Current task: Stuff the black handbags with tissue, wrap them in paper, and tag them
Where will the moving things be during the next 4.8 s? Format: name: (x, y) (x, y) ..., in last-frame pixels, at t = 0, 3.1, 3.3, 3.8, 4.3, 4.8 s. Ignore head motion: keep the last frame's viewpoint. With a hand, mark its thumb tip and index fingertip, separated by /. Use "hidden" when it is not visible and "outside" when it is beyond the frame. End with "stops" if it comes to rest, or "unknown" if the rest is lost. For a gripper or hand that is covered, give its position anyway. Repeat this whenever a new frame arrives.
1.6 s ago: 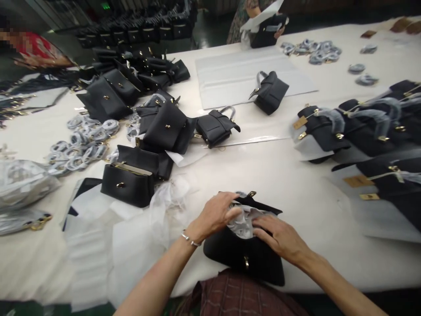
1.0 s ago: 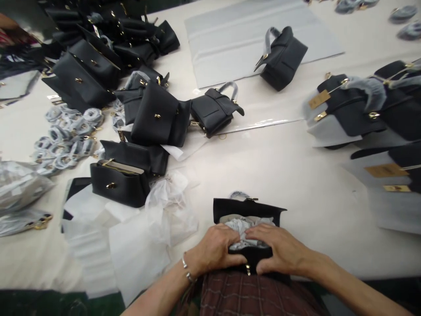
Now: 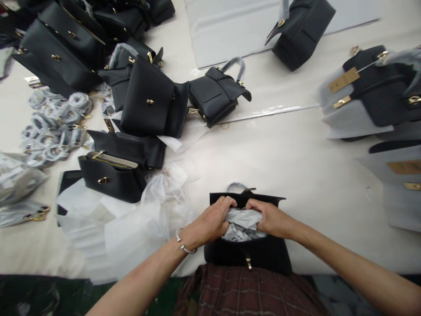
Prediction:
black handbag with gold clasp: (247, 237) (246, 226) (246, 204) (259, 233) (254, 227) (252, 227)
crumpled tissue stuffing: (243, 225) hidden hidden hidden (255, 216) (255, 216)
white wrapping sheet: (132, 239) outside (256, 292) (248, 260) (256, 247) (247, 246)
left hand: (222, 223)/(237, 209) outside/(114, 285) (240, 274)/(232, 263) (263, 245)/(253, 235) (245, 235)/(238, 228) (240, 225)/(241, 216)
right hand: (256, 227)/(249, 218) (243, 209)/(243, 210) (248, 210)/(248, 207) (268, 244)/(268, 227) (270, 228)/(272, 215) (255, 242)/(251, 234)

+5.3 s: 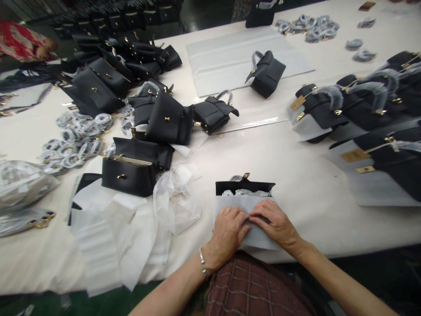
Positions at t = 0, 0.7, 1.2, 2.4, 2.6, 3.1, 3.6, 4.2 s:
left hand: (248, 225)/(248, 220) (247, 213)/(246, 214) (247, 216)/(247, 215) (249, 229)/(249, 216) (251, 238)/(250, 215) (253, 234)/(248, 209) (253, 238)/(259, 231) (253, 238)/(258, 236)
right hand: (251, 215)/(251, 215) (255, 214)/(255, 214) (250, 219)/(248, 212) (252, 216)/(249, 212) (253, 206)/(251, 201) (248, 204)/(246, 201) (254, 212)/(255, 206) (259, 226)/(253, 221)

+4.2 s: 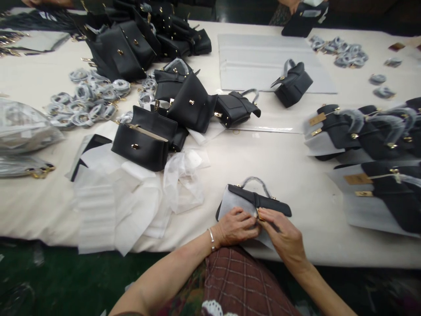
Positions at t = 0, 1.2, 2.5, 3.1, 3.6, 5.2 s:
black handbag with gold clasp: (255, 206) (253, 206) (250, 206) (251, 207) (249, 206) (267, 184)
white wrapping sheet: (242, 215) (244, 215) (238, 214) (238, 213) (235, 214) (242, 197)
left hand: (253, 230)/(258, 230) (253, 227)/(255, 226) (254, 240)/(256, 226) (254, 240)/(256, 225) (260, 237)/(258, 210) (226, 156)/(228, 147)
right hand: (263, 220)/(258, 215) (259, 214)/(254, 213) (255, 215)/(257, 218) (256, 213)/(256, 216) (258, 215)/(254, 215) unknown

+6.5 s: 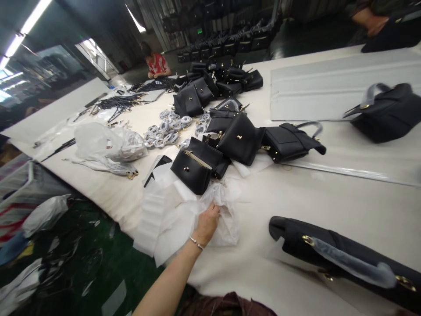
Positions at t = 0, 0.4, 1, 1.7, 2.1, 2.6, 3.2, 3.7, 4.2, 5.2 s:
brown hang tag with string: hidden (218, 226) (220, 235) (223, 248) (225, 244) hidden hidden (315, 249) (341, 244) (338, 245)
left hand: (216, 214)/(219, 214) (214, 219)/(210, 222) (248, 236)/(248, 240) (270, 266)/(270, 266) (289, 245)/(299, 247) (339, 248)/(341, 244) (343, 241)/(331, 240) (320, 228)/(308, 227) (301, 237)/(294, 238) (377, 248)/(371, 250)

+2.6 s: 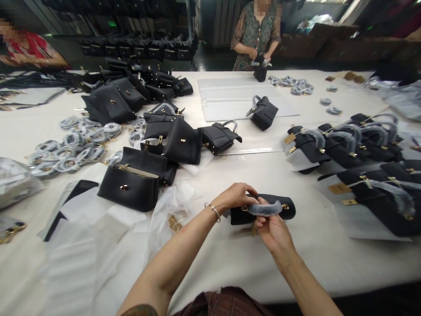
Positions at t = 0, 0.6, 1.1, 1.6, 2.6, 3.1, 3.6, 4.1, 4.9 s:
black handbag with gold clasp: (263, 209) (261, 207) (260, 206) (260, 207) (259, 205) stops
brown hang tag with string: hidden hidden (247, 211) (258, 199) (254, 200) (252, 200) (242, 204) (245, 200) (249, 195)
left hand: (258, 203)/(259, 199) (258, 197)/(254, 199) (246, 194)/(240, 197) (238, 207)/(235, 210) (271, 192)/(268, 195) (296, 199)/(288, 202) (274, 184)/(268, 186) (250, 191)/(249, 193) (271, 181)/(262, 185)
right hand: (261, 202)/(261, 201) (258, 203)/(260, 198) (247, 223)/(249, 217) (250, 212)/(258, 203) (251, 207)/(260, 196) (254, 202)/(259, 199) (253, 204)/(255, 194) (256, 203)/(254, 195) (256, 202)/(257, 205)

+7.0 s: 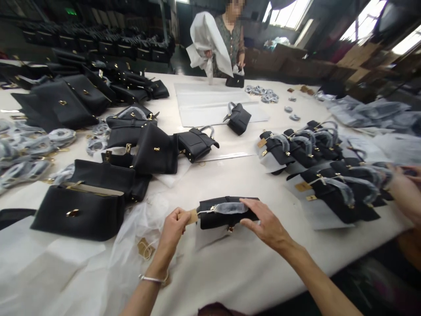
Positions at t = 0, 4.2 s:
black handbag with gold clasp: (239, 118) (210, 236)
left hand: (191, 214)/(187, 222) (209, 223)/(208, 212)
right hand: (243, 219)/(241, 201) (214, 226)/(209, 204)

